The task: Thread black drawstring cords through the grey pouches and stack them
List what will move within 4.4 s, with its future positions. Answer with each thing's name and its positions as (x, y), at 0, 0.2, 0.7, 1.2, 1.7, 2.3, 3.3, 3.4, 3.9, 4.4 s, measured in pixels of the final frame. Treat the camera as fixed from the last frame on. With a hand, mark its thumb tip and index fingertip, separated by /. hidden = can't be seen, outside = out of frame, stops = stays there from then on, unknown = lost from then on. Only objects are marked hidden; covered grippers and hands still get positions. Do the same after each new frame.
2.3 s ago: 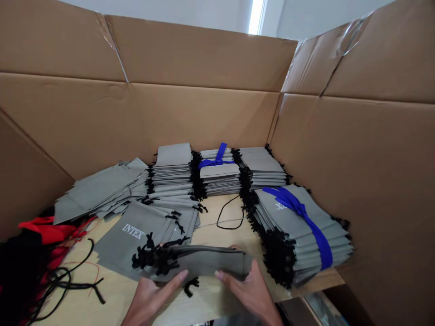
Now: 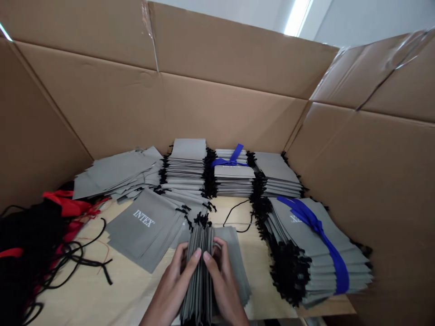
stack of grey drawstring pouches: (200, 272) (203, 271) (201, 272) (201, 273) (200, 270) (200, 271) (206, 273) (208, 273) (211, 280) (214, 277)
left hand: (197, 250)/(194, 246) (197, 250)/(194, 247) (190, 251)/(189, 248) (189, 254)/(190, 249) (189, 258)/(187, 250) (189, 258)/(189, 250) (187, 257)/(193, 251) (188, 256)/(195, 250) (195, 260)/(199, 251) (203, 268)/(206, 261)
right hand: (208, 254)/(210, 241) (217, 248)/(219, 235) (214, 251)/(212, 242) (215, 253)/(211, 240) (205, 263)/(207, 252) (207, 259)/(206, 251) (212, 261)/(211, 246) (214, 260)/(209, 247) (214, 265)/(212, 253) (216, 261)/(216, 249)

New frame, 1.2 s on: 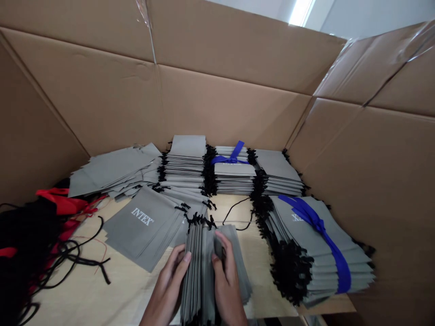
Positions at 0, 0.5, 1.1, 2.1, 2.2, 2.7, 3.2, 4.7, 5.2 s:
stack of grey drawstring pouches: (200, 272) (199, 269) (200, 270) (206, 272) (207, 272) (210, 279) (214, 277) (218, 273) (240, 278)
single grey INTEX pouch: (138, 224) (138, 224) (138, 224) (138, 224) (138, 224) (138, 224) (138, 224) hidden (182, 263)
left hand: (188, 253)/(189, 247) (188, 257)/(187, 248) (188, 257)/(189, 248) (186, 256)/(192, 249) (187, 255)/(194, 249) (194, 260)/(198, 249) (203, 268)/(206, 260) unknown
right hand: (214, 252)/(211, 239) (204, 262)/(206, 251) (206, 258)/(206, 250) (212, 260)/(211, 244) (213, 259)/(209, 246) (214, 264)/(211, 252) (216, 260)/(215, 248) (215, 264)/(229, 229) (244, 258)/(247, 232)

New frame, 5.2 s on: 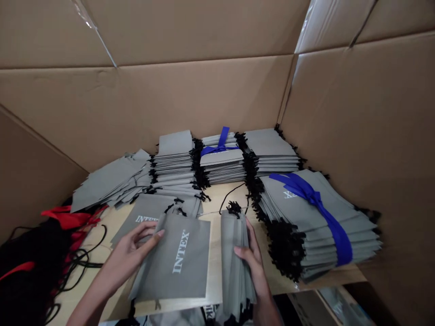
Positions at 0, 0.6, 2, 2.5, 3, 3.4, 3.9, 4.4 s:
stack of grey drawstring pouches: (235, 263) (234, 263) (210, 266) (200, 270) (200, 268) (191, 275) (194, 272) (194, 271)
single grey INTEX pouch: (175, 256) (207, 262) hidden hidden hidden hidden hidden hidden
left hand: (169, 230)/(162, 229) (199, 237)/(194, 237) (176, 278)/(178, 250) (187, 268)/(175, 241) (191, 247)/(184, 239) (189, 247)/(187, 242) (177, 247)/(181, 243) (176, 250)/(181, 244)
right hand: (237, 243)/(242, 217) (235, 246)/(241, 219) (223, 255)/(226, 241) (211, 265)/(208, 255) (220, 240)/(244, 212) (190, 249)/(195, 235) (205, 242)/(207, 228) (206, 249)/(200, 239)

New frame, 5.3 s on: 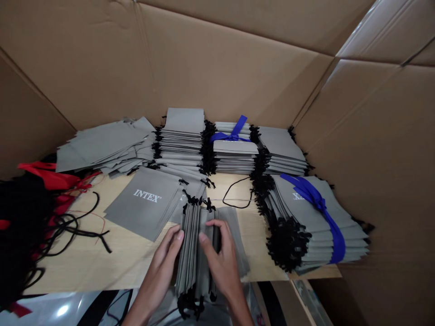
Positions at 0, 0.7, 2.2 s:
left hand: (178, 231)/(180, 226) (179, 233)/(181, 226) (183, 238)/(189, 230)

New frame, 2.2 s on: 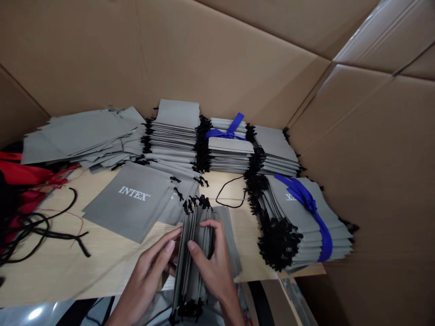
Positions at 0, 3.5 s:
left hand: (174, 240)/(180, 230) (169, 269)/(167, 242)
right hand: (195, 243)/(199, 227) (202, 261)/(207, 252)

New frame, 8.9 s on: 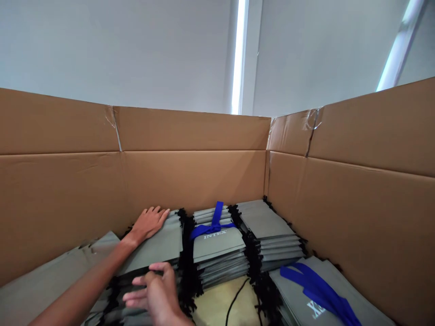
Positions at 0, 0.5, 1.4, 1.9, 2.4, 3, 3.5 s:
left hand: (165, 216)/(167, 214) (165, 209)/(163, 212) outside outside (140, 323)/(137, 313) outside unknown

